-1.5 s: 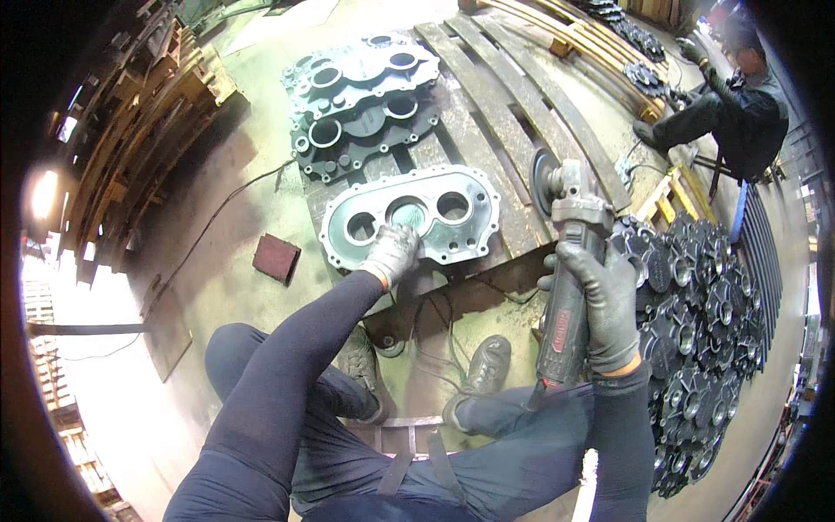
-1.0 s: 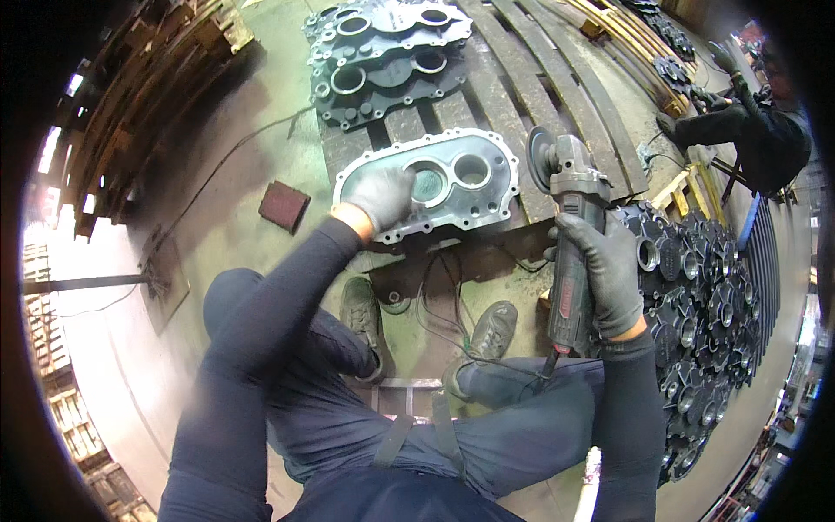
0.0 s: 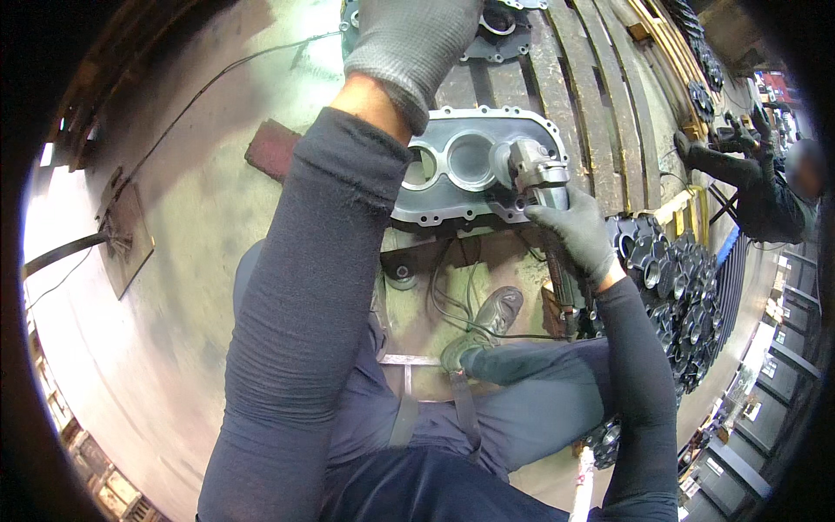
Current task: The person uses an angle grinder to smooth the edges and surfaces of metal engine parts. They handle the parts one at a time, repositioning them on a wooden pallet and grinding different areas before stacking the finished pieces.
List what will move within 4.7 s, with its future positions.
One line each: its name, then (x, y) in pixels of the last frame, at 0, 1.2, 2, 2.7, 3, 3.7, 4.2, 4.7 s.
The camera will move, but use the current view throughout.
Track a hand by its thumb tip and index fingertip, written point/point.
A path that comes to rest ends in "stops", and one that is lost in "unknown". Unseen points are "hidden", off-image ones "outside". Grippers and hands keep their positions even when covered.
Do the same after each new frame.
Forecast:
angle grinder: (551, 209) (577, 237) (561, 205) (555, 196) (548, 194) (529, 209) (547, 196) (504, 170)
right hand: (532, 211)/(537, 199) (581, 204)/(566, 209) (549, 185)/(551, 186) (543, 198)/(548, 192) (533, 179)/(534, 183) (489, 176)/(500, 169) (508, 178)/(526, 159) (496, 189)/(521, 164)

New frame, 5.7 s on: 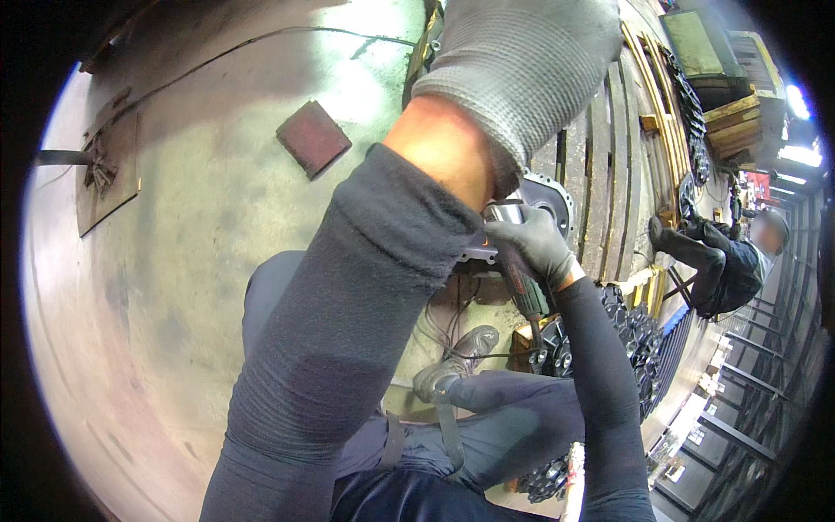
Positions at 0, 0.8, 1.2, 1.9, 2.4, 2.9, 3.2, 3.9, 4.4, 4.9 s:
angle grinder: (514, 258) (490, 238) (537, 231) (519, 246) (528, 253) (560, 250) (567, 258) (561, 255) (589, 260) (575, 277)
left hand: outside/(591, 17) outside/(597, 29) (630, 7)/(615, 46) (659, 51)/(638, 83) (682, 81)/(655, 99) (692, 110)/(669, 120) (693, 122)/(669, 126) (696, 144)/(678, 136) (695, 154)/(679, 149) (690, 153)/(677, 145)
right hand: (489, 231)/(498, 222) (500, 265)/(509, 232) (542, 257)/(551, 224) (532, 274)/(538, 235) (535, 284)/(548, 248) (572, 272)/(580, 245) (564, 286)/(581, 250) (572, 280)/(580, 251) (593, 283)/(602, 263) (567, 284)/(571, 278)

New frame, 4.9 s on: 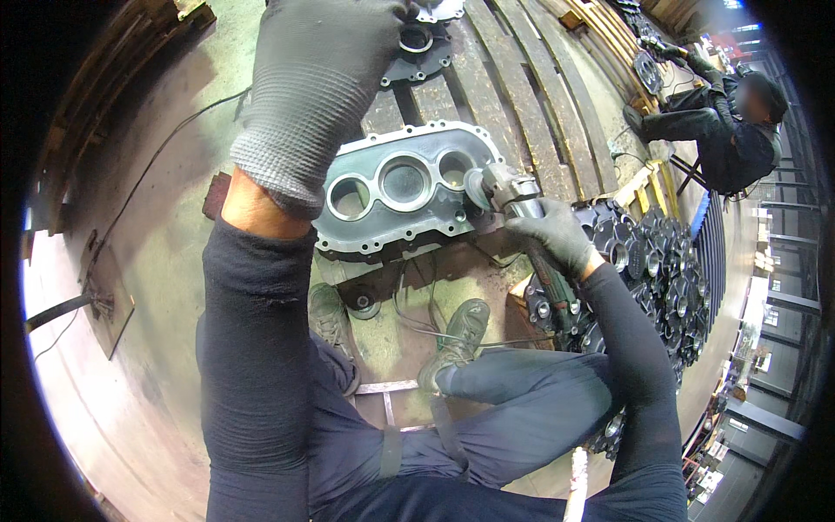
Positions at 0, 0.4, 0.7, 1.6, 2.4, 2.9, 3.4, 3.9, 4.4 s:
angle grinder: (524, 214) (516, 246) (493, 265) (533, 217) (496, 161) (453, 158) (407, 159) (366, 184) (364, 232)
left hand: outside outside outside outside outside outside outside (137, 11)/outside (171, 6)/outside
right hand: (513, 226)/(526, 217) (497, 226)/(504, 223) (493, 237)/(485, 238) (516, 226)/(541, 221) (477, 177)/(503, 166) (443, 180)/(469, 162) (399, 187)/(424, 161) (365, 213)/(385, 179) (361, 263)/(378, 223)

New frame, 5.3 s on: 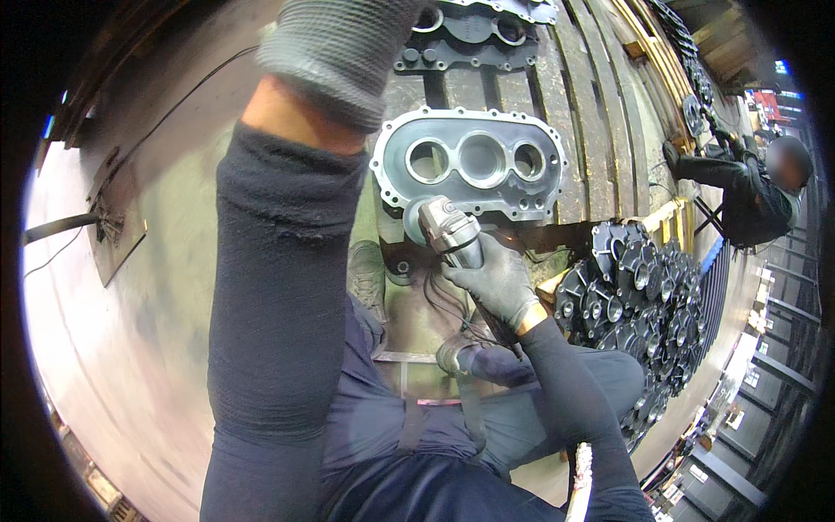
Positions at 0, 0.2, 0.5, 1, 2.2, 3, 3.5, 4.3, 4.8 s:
angle grinder: (461, 245) (476, 248) (496, 247) (527, 245) (595, 223) (542, 253) (547, 276) (560, 281) (573, 251)
left hand: outside outside outside outside outside/(619, 4) outside outside outside outside
right hand: (451, 273)/(469, 244) (466, 275)/(484, 251) (486, 271)/(504, 250) (513, 266)/(532, 251) (581, 228)/(592, 227) (529, 269)/(544, 257) (535, 293)/(537, 278) (563, 253)/(558, 257) (577, 222)/(567, 227)

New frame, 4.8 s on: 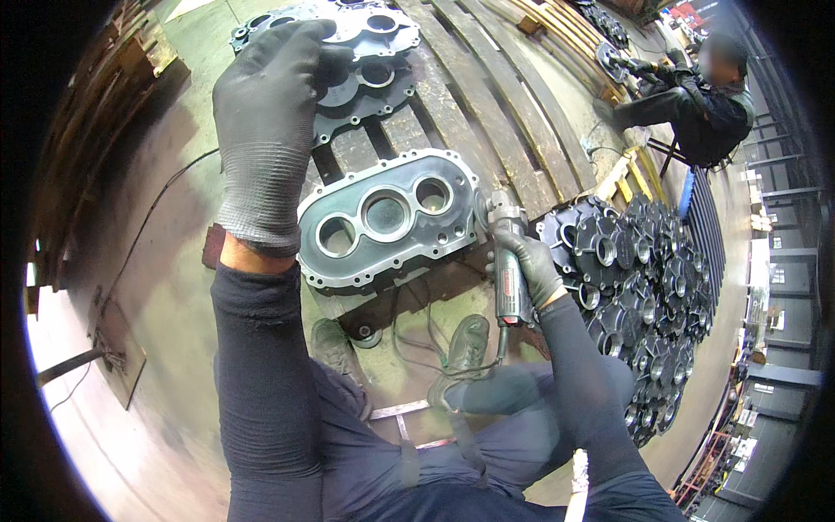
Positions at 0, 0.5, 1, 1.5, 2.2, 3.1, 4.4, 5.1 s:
angle grinder: (509, 261) (510, 230) (494, 193) (472, 177) (417, 181) (373, 206) (334, 212) (340, 281)
left hand: (314, 33)/(332, 32) (312, 33)/(324, 33) (276, 34)/(293, 27) (208, 35)/(238, 36) (123, 82)/(151, 72) (113, 99)/(136, 94) (132, 85)/(160, 79) (125, 95)/(142, 86)
right hand: (500, 232)/(496, 240) (497, 194)/(495, 206) (475, 165)/(478, 174) (445, 152)/(454, 160) (381, 164)/(400, 168) (331, 193)/(353, 189) (335, 244)/(352, 209) (368, 297)/(355, 267)

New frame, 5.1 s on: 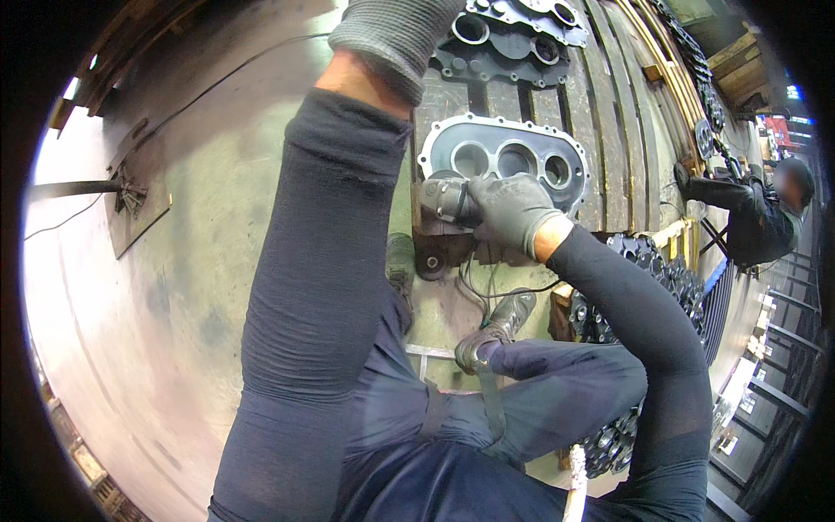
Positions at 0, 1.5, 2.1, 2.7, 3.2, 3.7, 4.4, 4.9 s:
angle grinder: (463, 202) (573, 250) (591, 257) (609, 258) (589, 275) (606, 304) (685, 289) (689, 282)
left hand: outside (625, 25)/(620, 34) (615, 40)/(605, 33) (633, 55)/(616, 45) (621, 37)/(611, 30) (611, 29)/(604, 24) (508, 212)/(510, 179) (488, 194)/(498, 175)
right hand: (483, 227)/(483, 196) (579, 268)/(587, 225) (603, 266)/(605, 244) (603, 255)/(601, 254) (588, 255)/(581, 257) (612, 284)/(595, 284) (719, 282)/(702, 259) (725, 274)/(705, 249)

